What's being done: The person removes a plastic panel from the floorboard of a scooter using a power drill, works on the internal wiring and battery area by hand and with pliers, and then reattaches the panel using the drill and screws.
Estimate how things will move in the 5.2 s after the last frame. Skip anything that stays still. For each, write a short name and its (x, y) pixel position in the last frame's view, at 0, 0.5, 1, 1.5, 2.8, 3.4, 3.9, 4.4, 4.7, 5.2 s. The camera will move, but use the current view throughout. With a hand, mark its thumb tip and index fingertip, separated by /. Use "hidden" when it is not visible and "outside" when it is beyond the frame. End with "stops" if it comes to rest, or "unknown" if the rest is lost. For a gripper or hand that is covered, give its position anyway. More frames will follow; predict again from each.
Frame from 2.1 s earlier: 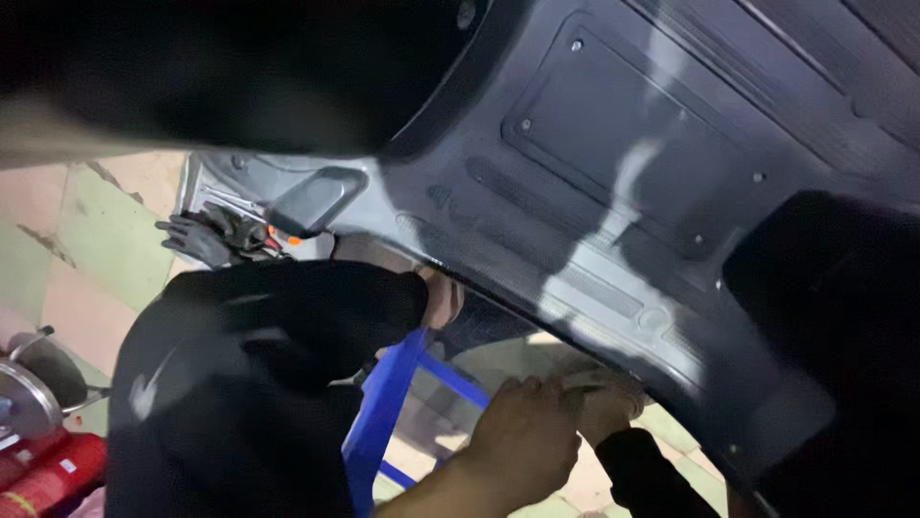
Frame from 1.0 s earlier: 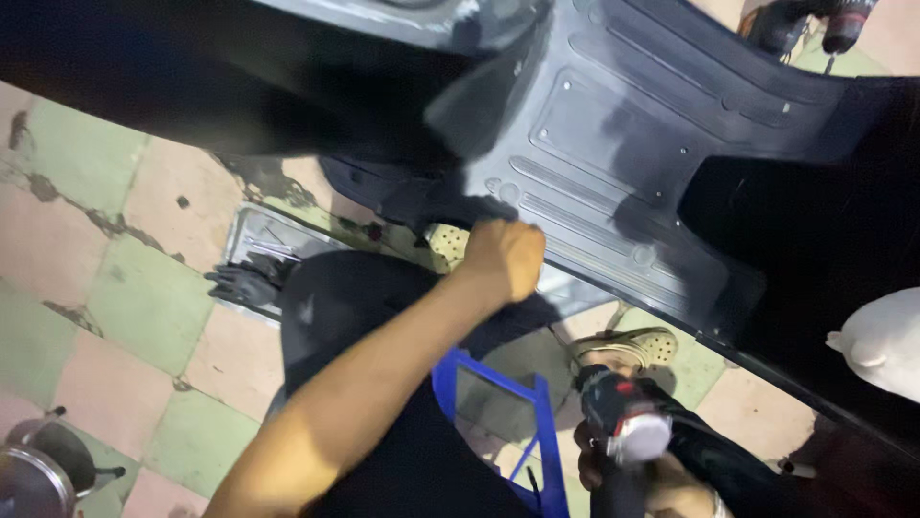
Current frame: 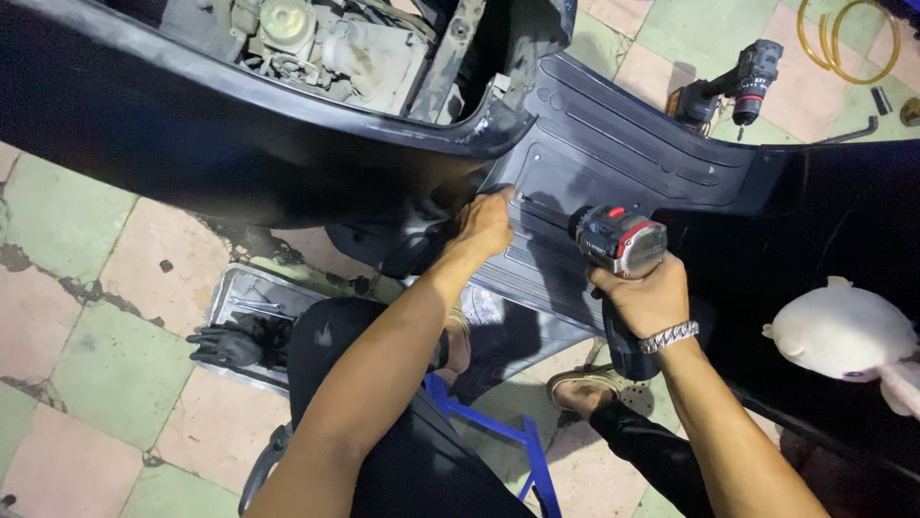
black and red cordless drill: (618, 248) (615, 233) (587, 173) (587, 172) (717, 279) (722, 265) (716, 265) (720, 242) (725, 248) (757, 219)
left hand: (506, 229)/(514, 188) (506, 224)/(516, 184) (508, 223)/(517, 188) (508, 212)/(520, 188) (599, 228)/(591, 228) (602, 231)/(593, 226) (601, 231)/(593, 225) (610, 240)/(627, 230) (618, 248)/(624, 231) (612, 191)/(618, 198)
right hand: (592, 274)/(607, 257) (590, 262)/(607, 247) (582, 227)/(596, 210) (580, 226)/(599, 210) (677, 310)/(699, 310) (682, 294)/(671, 296) (708, 299)/(707, 298) (716, 289)/(714, 284) (718, 296)/(715, 288) (723, 280)/(729, 263)

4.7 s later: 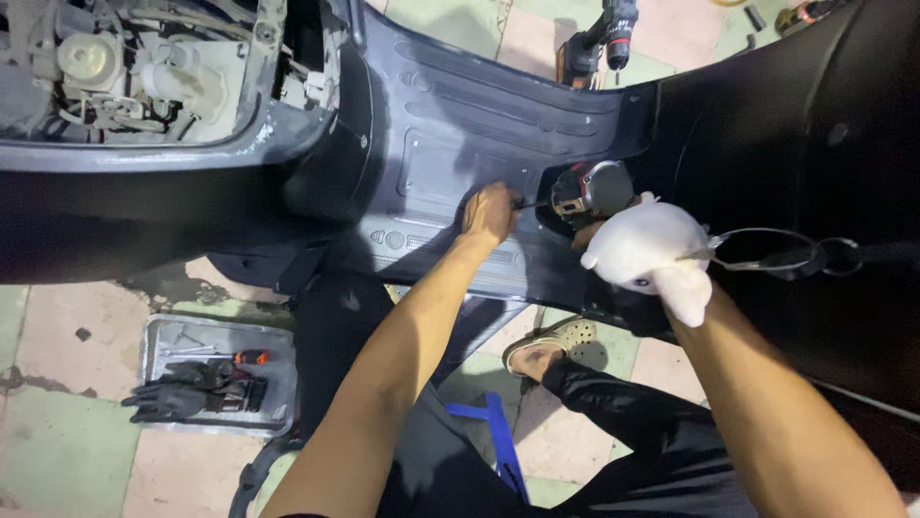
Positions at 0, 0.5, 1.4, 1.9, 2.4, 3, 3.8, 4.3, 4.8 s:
black and red cordless drill: (591, 194) (610, 160) (577, 172) (595, 133) (604, 134) (555, 135) (483, 126) (444, 88) (458, 96)
left hand: (514, 213)/(516, 196) (497, 160)/(505, 165) (499, 159)/(501, 175) (503, 158)/(499, 160) (526, 174)/(525, 158) (432, 140)/(439, 142) (420, 166)/(417, 174) (420, 167)/(415, 174) (420, 152)/(407, 136)
right hand: (592, 241)/(592, 234) (593, 225)/(597, 207) (567, 212)/(577, 188) (570, 179)/(571, 185) (574, 183)/(577, 187) (531, 178)/(526, 171) (476, 175)/(478, 165) (450, 147)/(464, 144) (457, 155)/(460, 149)

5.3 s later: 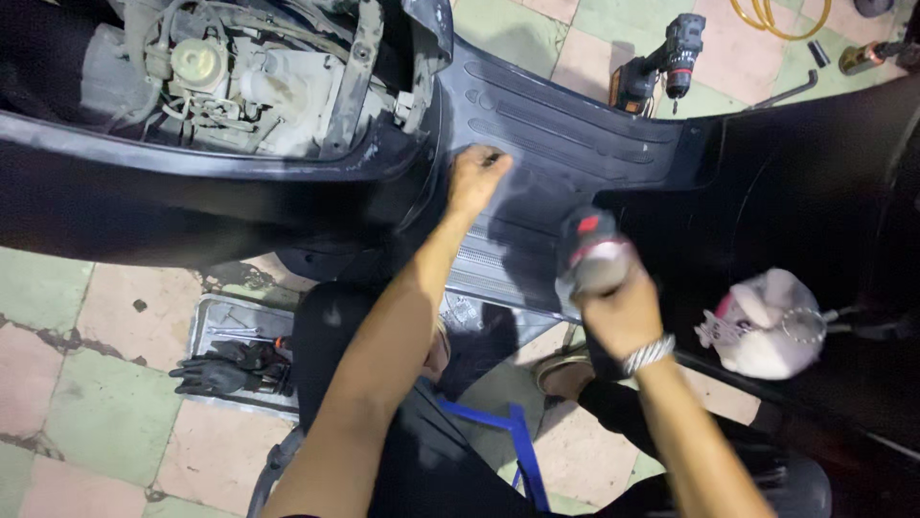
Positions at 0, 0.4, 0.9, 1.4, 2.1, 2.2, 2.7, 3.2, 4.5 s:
black and red cordless drill: (594, 259) (529, 351) (527, 334) (538, 354) (565, 390) (563, 393) (550, 392) (552, 311) (546, 273)
dark rectangular plastic cover panel: (529, 194) (529, 194) (529, 194) (530, 193) (559, 274) (549, 281) (553, 136) (559, 126) (559, 126)
crumpled clear plastic wrap: hidden hidden hidden hidden (497, 177) (497, 177) (497, 177) (509, 176) (491, 141)
left hand: (501, 155)/(495, 152) (475, 248)/(476, 234) (450, 238)/(472, 232) (532, 204)/(529, 156) (533, 272)/(530, 260) (530, 281)/(525, 267) (543, 153)/(540, 146) (483, 170)/(487, 165) (481, 145)/(480, 135)
right hand: (578, 293)/(590, 252) (519, 385)/(569, 334) (529, 370)/(562, 321) (542, 391)/(570, 339) (570, 430)/(601, 382) (570, 433)/(601, 386) (556, 427)/(583, 380) (570, 346)/(582, 296) (555, 309)/(585, 266)

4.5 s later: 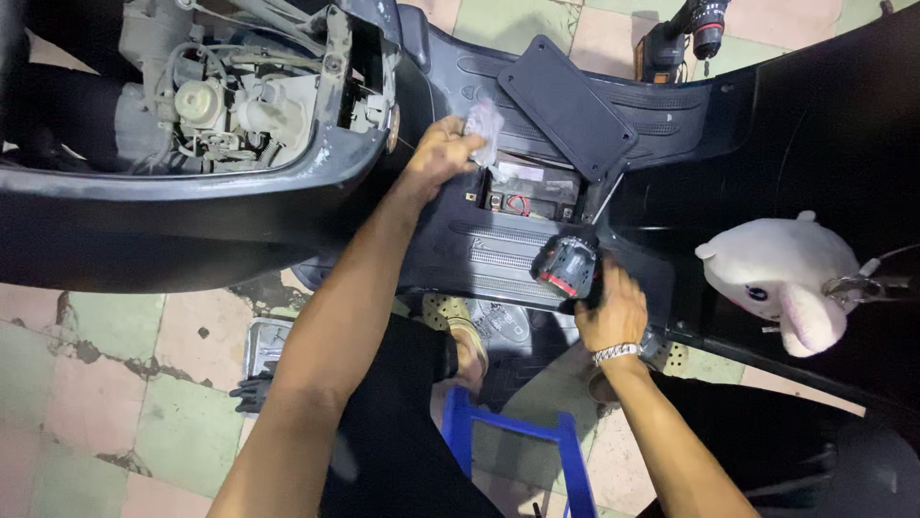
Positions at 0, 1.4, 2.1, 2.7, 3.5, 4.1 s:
crumpled clear plastic wrap: (483, 132) (492, 182) (508, 163) (470, 149) (514, 142) outside
left hand: (481, 140)/(481, 131) (469, 221)/(464, 200) (310, 255)/(331, 240) (214, 155)/(225, 164) (313, 233)/(326, 220) outside
right hand: (581, 305)/(609, 256) (522, 208)/(530, 188) (545, 194)/(557, 186) (521, 183)/(533, 173) (541, 196)/(559, 186) (506, 278)/(509, 262)

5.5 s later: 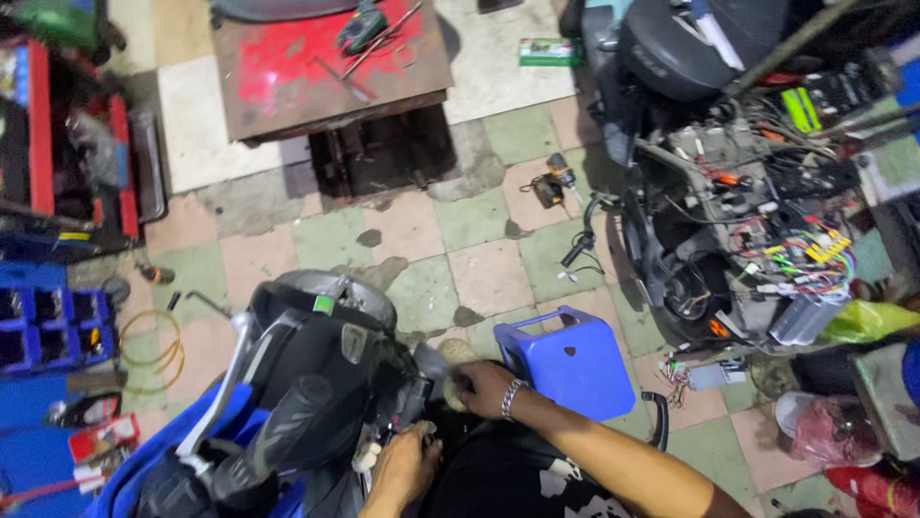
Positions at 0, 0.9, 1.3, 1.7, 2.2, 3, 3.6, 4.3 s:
small dark part: (457, 383) (432, 277) (451, 167) (485, 122) (498, 108) (472, 116) (501, 141) (478, 138)
left hand: (438, 447)/(432, 430) (440, 295)/(434, 287) (436, 168)/(430, 168) (454, 150)/(456, 148) (460, 176)/(459, 175) (455, 214)/(457, 217) (461, 221)/(467, 218) (460, 224)/(463, 226)
right hand: (462, 399)/(459, 381) (441, 282)/(432, 272) (450, 165)/(446, 162) (479, 120)/(480, 120) (493, 108)/(495, 104) (467, 119)/(466, 115) (495, 139)/(496, 135) (474, 139)/(472, 136)

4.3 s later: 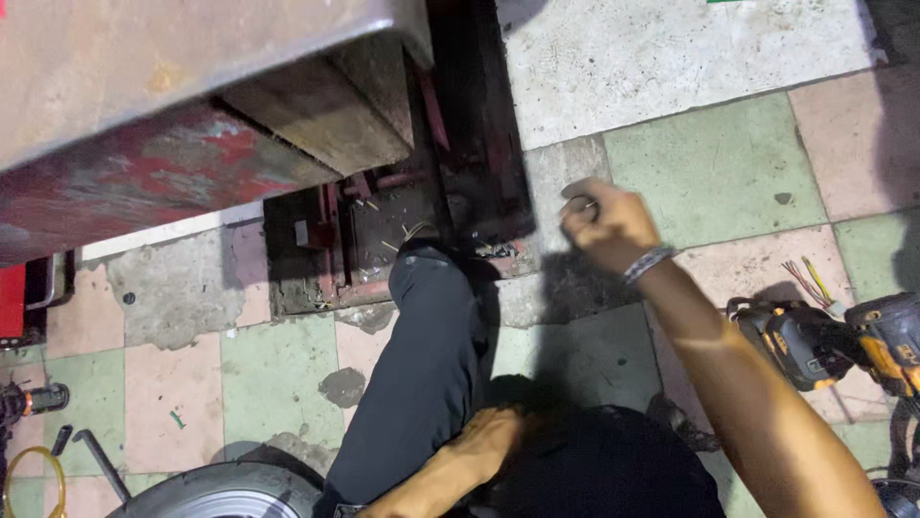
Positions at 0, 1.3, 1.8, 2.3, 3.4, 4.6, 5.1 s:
small dark part: (582, 210) (623, 210) hidden hidden hidden hidden hidden
left hand: (514, 430)/(524, 427) outside/(494, 468) (417, 478)/(433, 459) unknown
right hand: (570, 212)/(563, 201) (602, 205)/(602, 187) (428, 347)/(446, 308) unknown

